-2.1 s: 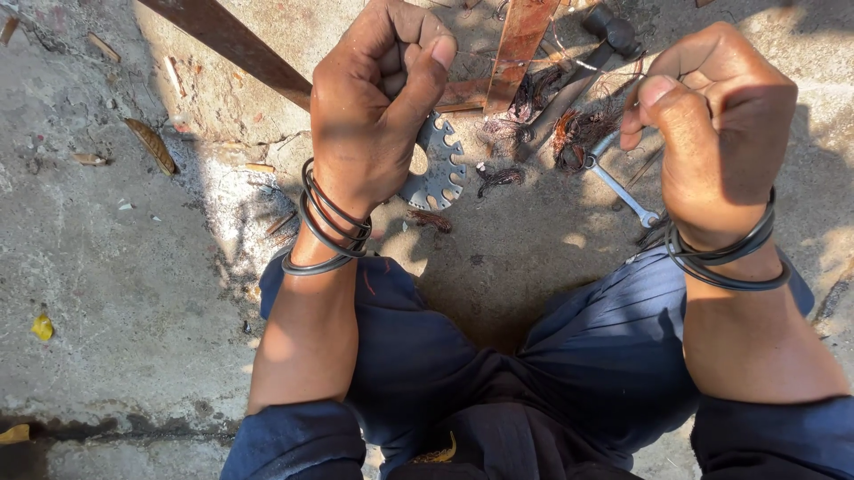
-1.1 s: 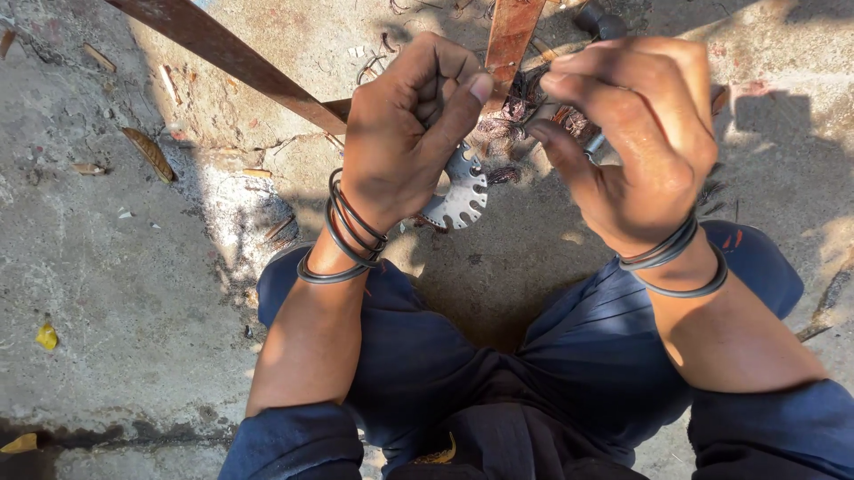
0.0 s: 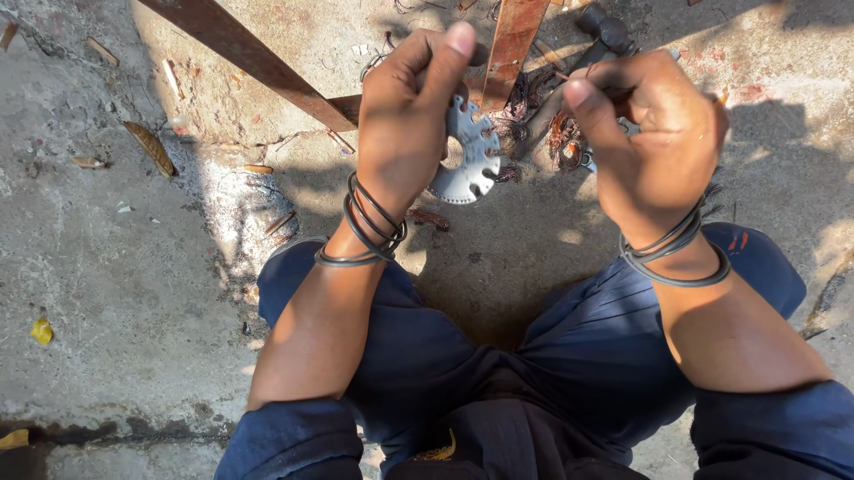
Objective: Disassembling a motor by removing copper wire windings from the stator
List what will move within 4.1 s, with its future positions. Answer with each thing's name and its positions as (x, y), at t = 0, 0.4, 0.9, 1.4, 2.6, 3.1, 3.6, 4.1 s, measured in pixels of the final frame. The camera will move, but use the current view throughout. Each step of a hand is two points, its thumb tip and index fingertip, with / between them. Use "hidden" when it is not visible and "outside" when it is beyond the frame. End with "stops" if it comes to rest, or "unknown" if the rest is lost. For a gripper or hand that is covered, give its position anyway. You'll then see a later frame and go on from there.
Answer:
round notched metal wire gauge: (456, 152) (467, 71) (490, 58) (494, 66) (490, 67) (486, 66) (491, 68) (491, 71)
thin copper wire strand: (558, 72) (548, 63) (566, 53) (525, 113) (545, 96) (536, 106) (545, 99) (537, 100)
left hand: (464, 49)/(485, 65) (449, 59)/(455, 43) (498, 84)/(481, 34) (519, 94)/(483, 45) (516, 86)/(485, 45) (511, 84)/(480, 39) (515, 87)/(477, 48) (514, 91)/(483, 49)
right hand: (568, 92)/(579, 89) (561, 100)/(566, 101) (560, 99)/(554, 94) (533, 126)/(537, 117) (554, 113)/(558, 108) (543, 119)/(546, 114) (553, 116)/(556, 113) (551, 110)/(557, 109)

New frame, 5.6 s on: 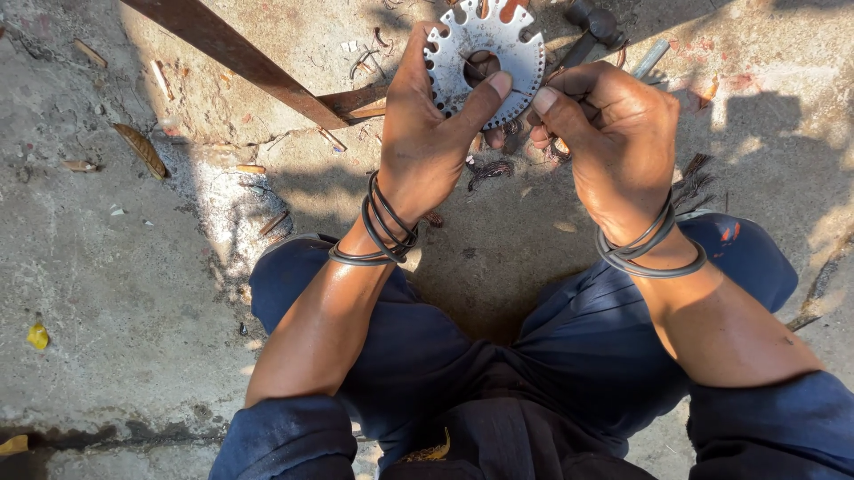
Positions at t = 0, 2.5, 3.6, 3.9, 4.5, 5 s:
round notched metal wire gauge: (483, 67) (313, 47) (307, 48) (349, 36) (336, 36) (319, 26)
copper wire bundle: hidden (610, 123) (610, 123) (610, 123) (610, 123) (555, 81)
left hand: (505, 85)/(486, 44) (288, 32)/outside (284, 59)/(281, 32) (311, 35)/(323, 16) (295, 35)/(312, 20) (259, 33)/outside
right hand: (543, 101)/(541, 100) (545, 179)/(567, 179) (553, 114)/(556, 108) (561, 106)/(565, 101) (529, 115)/(536, 117) (545, 104)/(553, 111)

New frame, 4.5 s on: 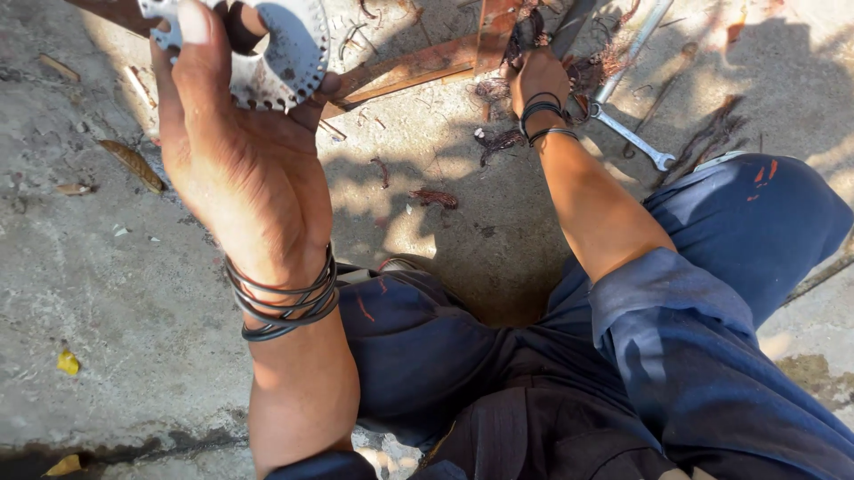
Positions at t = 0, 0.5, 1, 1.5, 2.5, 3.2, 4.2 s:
round notched metal wire gauge: (243, 29) (225, 18) (441, 149) (460, 185) (478, 163) (470, 163) (489, 156)
copper wire bundle: (576, 69) (529, 30) (564, 31) (538, 76) (593, 10) (569, 33) (567, 36)
left hand: (187, 38)/(212, 14) (150, 41)/outside outside/(450, 10) (535, 64)/(531, 43) (543, 59)/(523, 54) (527, 62)/(518, 53) (539, 67)/(524, 45)
right hand: (511, 69)/(519, 70) (526, 55)/(536, 61) (596, 48)/(593, 39) (609, 102)/(621, 84) (624, 22)/outside (560, 77)/(566, 67) (587, 93)/(594, 95)

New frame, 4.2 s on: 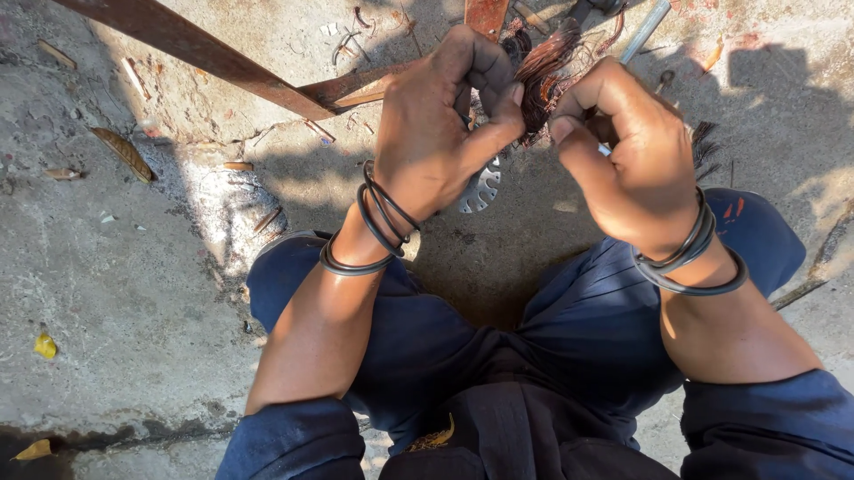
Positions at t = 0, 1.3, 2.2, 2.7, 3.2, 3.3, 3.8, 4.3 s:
round notched metal wire gauge: (470, 179) (441, 168) (399, 175) (447, 195) (390, 59) (416, 45) (465, 45) (466, 42)
copper wire bundle: (542, 80) (500, 80) (500, 80) (500, 80) (500, 80) (500, 80) hidden hidden
thin copper wire strand: hidden (555, 96) (527, 89) (507, 85) stops
left hand: (519, 102)/(506, 82) (505, 69)/(485, 80) (428, 39)/(431, 53) (495, 73)/(490, 96) (339, 12)/(403, 33) (385, 25)/(416, 26) (449, 54)/(440, 9) (500, 77)/outside
right hand: (566, 128)/(571, 130) (552, 101)/(577, 110) (531, 111)/(552, 122) (509, 106)/(523, 97) (517, 113)/(525, 101) (515, 110)/(526, 95) stops

